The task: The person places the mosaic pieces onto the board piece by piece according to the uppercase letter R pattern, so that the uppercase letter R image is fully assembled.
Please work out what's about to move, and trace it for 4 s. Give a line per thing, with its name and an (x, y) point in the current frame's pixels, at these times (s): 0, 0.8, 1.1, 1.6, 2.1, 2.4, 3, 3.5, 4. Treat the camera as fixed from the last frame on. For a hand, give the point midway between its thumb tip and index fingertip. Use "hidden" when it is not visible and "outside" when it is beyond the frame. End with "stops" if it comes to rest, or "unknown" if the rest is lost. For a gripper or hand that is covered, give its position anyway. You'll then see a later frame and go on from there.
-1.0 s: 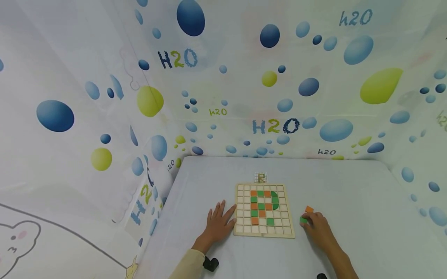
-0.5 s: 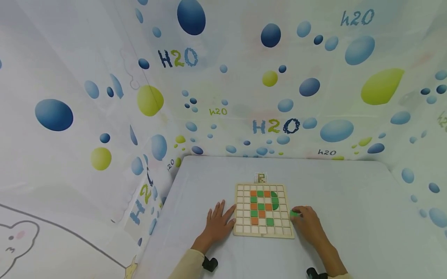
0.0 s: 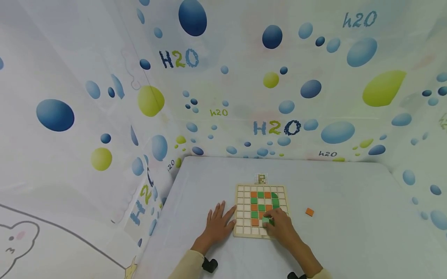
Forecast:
green square mosaic tile: (266, 220) (256, 230) stops
orange square mosaic tile: (309, 212) (309, 212) (309, 212) (309, 212) (309, 213) (310, 212) (306, 218) (289, 222) (278, 232)
right hand: (258, 221) (249, 234) (249, 234) (253, 231) (300, 209) (304, 210) (300, 217) (283, 222) (272, 233)

